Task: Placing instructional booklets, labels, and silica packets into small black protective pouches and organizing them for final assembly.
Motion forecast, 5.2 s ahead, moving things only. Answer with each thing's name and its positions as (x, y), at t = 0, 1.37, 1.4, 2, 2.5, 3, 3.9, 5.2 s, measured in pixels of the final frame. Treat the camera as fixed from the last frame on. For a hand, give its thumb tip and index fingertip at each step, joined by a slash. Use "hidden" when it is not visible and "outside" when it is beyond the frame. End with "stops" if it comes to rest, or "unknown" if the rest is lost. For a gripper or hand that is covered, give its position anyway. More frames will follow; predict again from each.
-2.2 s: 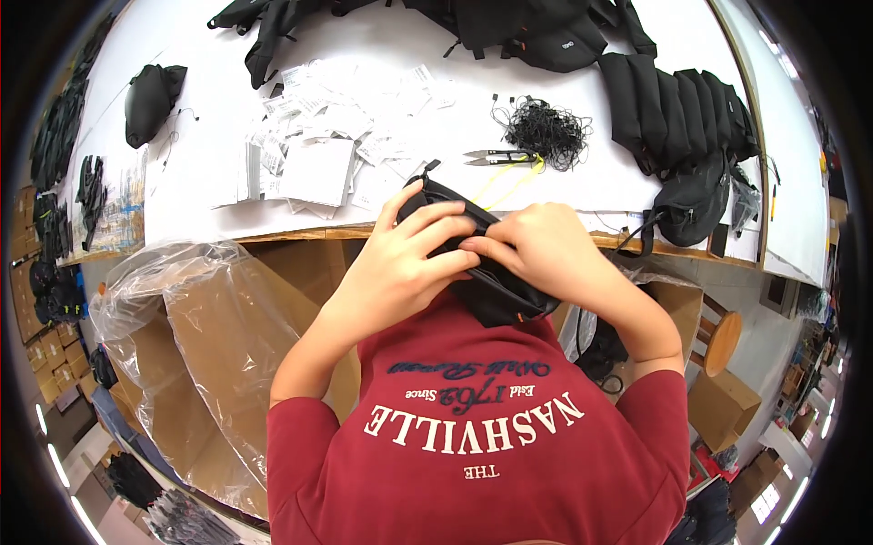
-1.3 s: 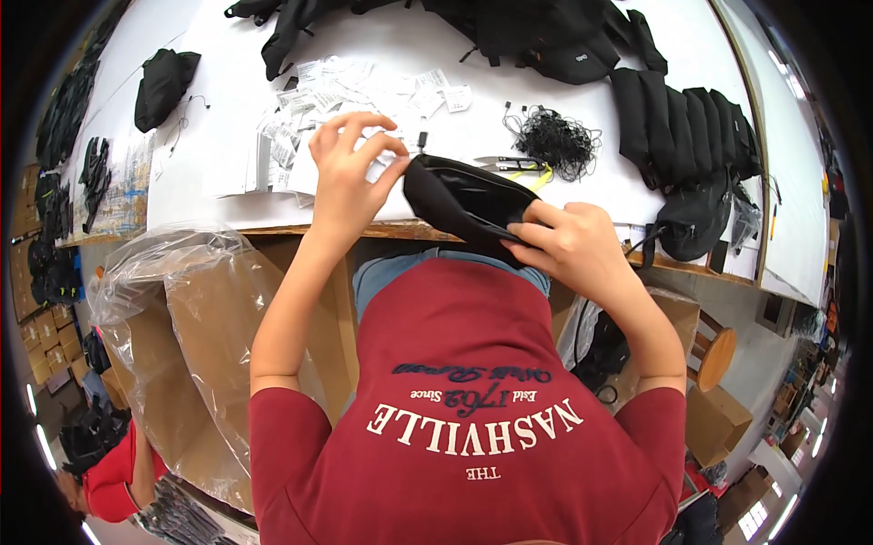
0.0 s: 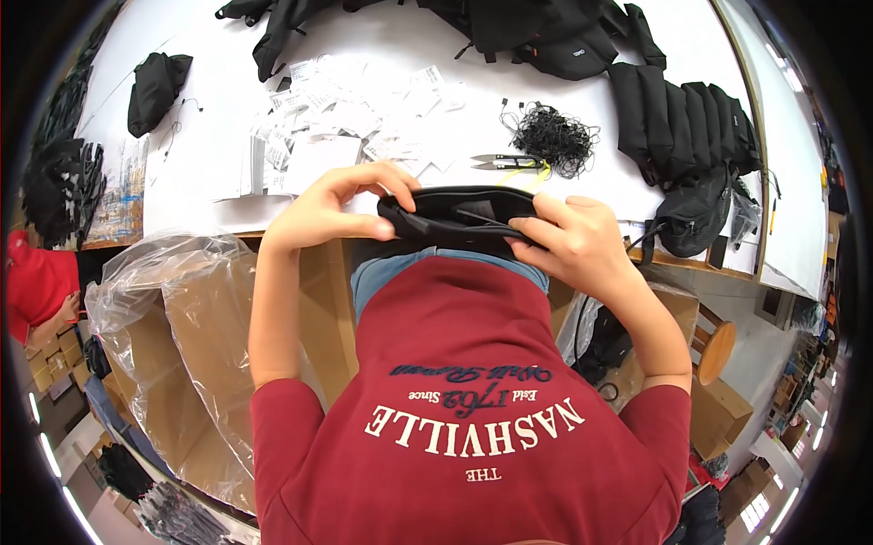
black zip pouch: (457, 221) (478, 222) (478, 221) (435, 189) (424, 184) (461, 187) (476, 227) (748, 130)
left hand: (399, 238)/(403, 210) (486, 206)/(488, 185) (486, 205)/(488, 184) (422, 158)/(441, 158) (409, 152)/(427, 150) (403, 196)/(361, 140) (397, 236)/(403, 206) (327, 183)/(279, 161)
right hand: (521, 247)/(521, 228) (547, 154)/(557, 142) (545, 156)/(554, 147) (481, 261)/(482, 249) (480, 270)/(472, 254) (505, 240)/(503, 167) (545, 254)/(529, 212) (688, 123)/(697, 103)

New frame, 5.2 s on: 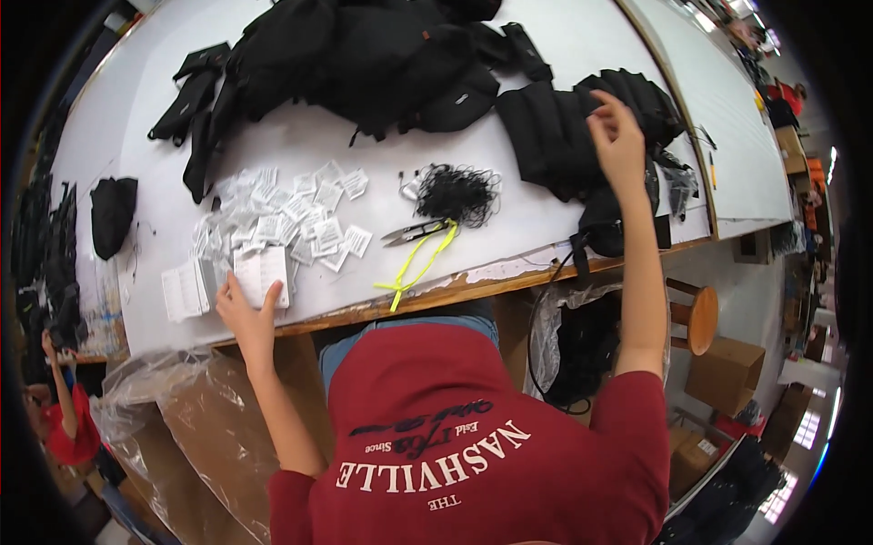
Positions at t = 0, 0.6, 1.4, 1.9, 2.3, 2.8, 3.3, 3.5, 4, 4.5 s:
white booklet with black tag card: (262, 274) (268, 283) (299, 276) (327, 288) (334, 287) (338, 285) (346, 284) (350, 287) (362, 297) (385, 333)
thin black tag string: hidden hidden hidden hidden hidden hidden (477, 145) (406, 245) (399, 275) (382, 287)
left hand: (273, 285)/(228, 272) (258, 290)/(240, 294) (286, 286)/(275, 264) (358, 302)/(313, 259) (360, 301)/(329, 264) (362, 298)/(336, 264) (367, 294)/(351, 263) (364, 289)/(357, 273) (367, 296)/(354, 287) (349, 319)/(368, 305)
right hand: (590, 125)/(593, 100) (415, 190)/(421, 185) (417, 156)/(423, 148) (483, 107)/(486, 106) (415, 202)/(418, 194) (414, 210)/(424, 207) (472, 156)/(467, 151) (409, 244)/(408, 240) (389, 279)/(394, 267) (392, 295)/(393, 285)

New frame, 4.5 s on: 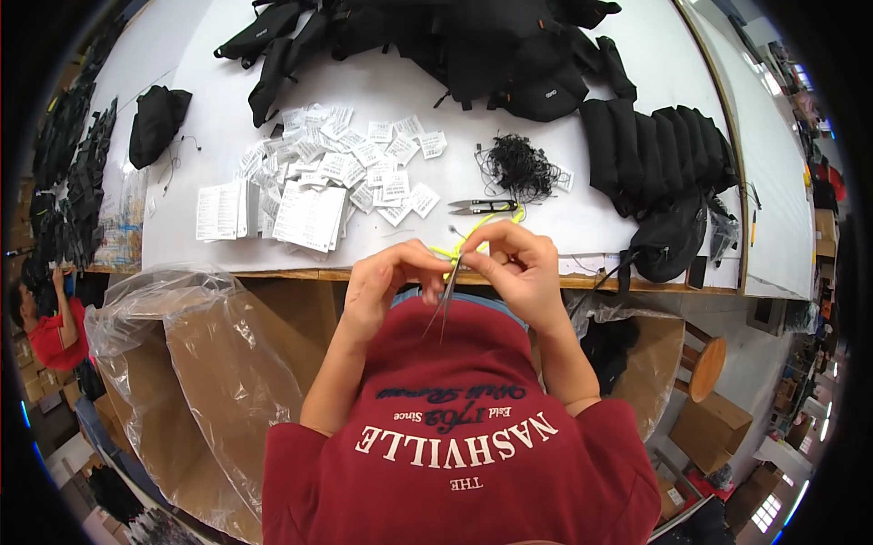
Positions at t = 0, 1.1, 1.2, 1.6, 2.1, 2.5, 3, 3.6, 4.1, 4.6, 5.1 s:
black zip pouch: hidden outside outside (423, 163) (407, 154) (411, 175) (401, 190) (396, 199) (396, 199) (396, 199) (398, 207)
white booklet with black tag card: (445, 293) (485, 260) (485, 257) (475, 252) (491, 260) (475, 250) (468, 257) (458, 266) (452, 264) hidden hidden
thin black tag string: (457, 245) hidden hidden hidden hidden hidden hidden (459, 268) (454, 272) (450, 276) hidden
left hand: (419, 269)/(439, 260) (388, 11)/outside outside (398, 137)/(384, 119) (466, 209)/(484, 183) (443, 253)/(445, 229) (422, 263)/(421, 255) (439, 275)/(438, 272) (447, 282)/(442, 283) (445, 284)/(440, 285) (475, 330)/(474, 323)
right hand: (463, 256)/(467, 246) (502, 249)/(501, 253) (503, 247)/(503, 251) (496, 254)/(495, 258) (510, 262)/(508, 265) (485, 244)/(487, 242) (456, 265)/(455, 260) (484, 255)/(475, 247) (467, 268)/(462, 255) (460, 274)/(458, 261) (415, 250)/(408, 208)

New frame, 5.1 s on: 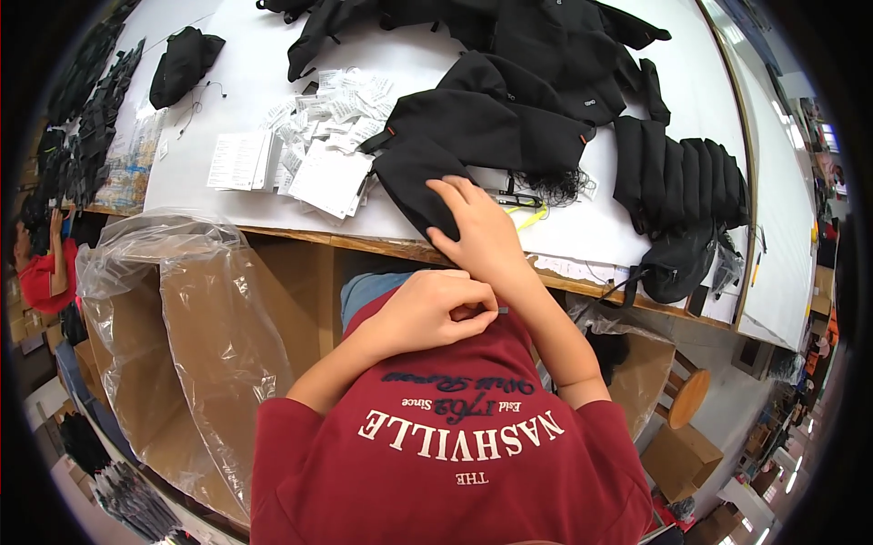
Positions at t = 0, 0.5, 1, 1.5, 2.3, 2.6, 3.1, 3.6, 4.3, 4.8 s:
black zip pouch: (426, 184) (430, 208) (424, 235) (422, 264) (370, 254) (365, 248) (440, 310) (455, 287) (456, 274) (463, 259)
white booklet with black tag card: hidden hidden hidden hidden (518, 239) (540, 217) (515, 181) (538, 178) hidden hidden
thin black tag string: hidden hidden hidden hidden (456, 207) (469, 210) (505, 224) (542, 239) hidden hidden
white silica gel packet: hidden hidden hidden hidden hidden hidden (425, 186) (425, 186) (428, 189) (443, 171)
left hand: (485, 320)/(485, 312) (413, 239)/(428, 219) (409, 255)/(425, 244) (395, 294)/(391, 282) (351, 275)/(337, 269) (349, 262)/(339, 254) (428, 325)/(412, 311) (435, 300)/(429, 279) (436, 204)/(428, 195) (426, 177)/(418, 171)
right hand: (433, 230)/(434, 186) (477, 222)/(468, 204) (462, 243)/(449, 218) (455, 226)/(444, 208) (515, 233)/(507, 221) (539, 229)/(539, 213) (517, 188)/(493, 198) (555, 175)/(549, 198) (484, 309)/(499, 290) (495, 289)/(510, 277)

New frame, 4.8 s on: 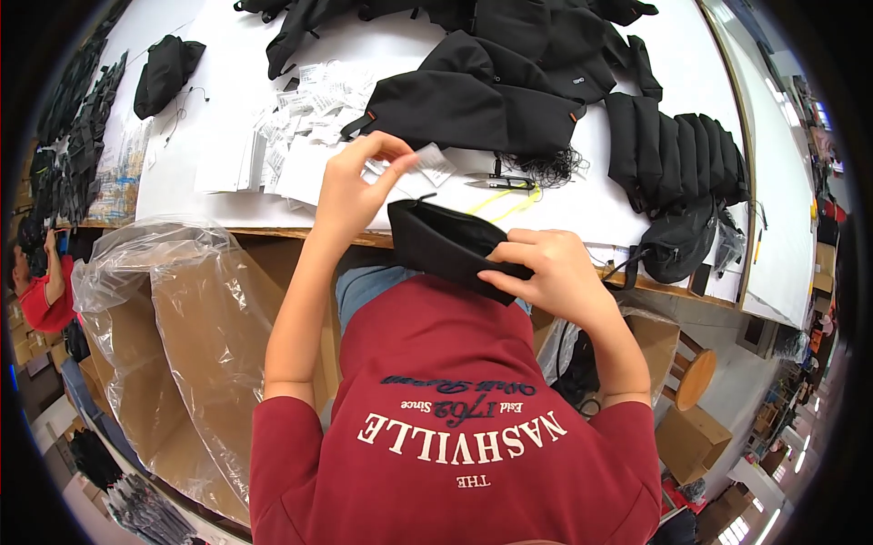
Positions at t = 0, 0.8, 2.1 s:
black zip pouch: (453, 248) (402, 156) (456, 230)
left hand: (411, 166)/(403, 160) (398, 178)/(400, 150) (450, 231)/(457, 202)
right hand: (489, 277)/(504, 263) (505, 202)/(500, 195) (501, 178)/(508, 160)

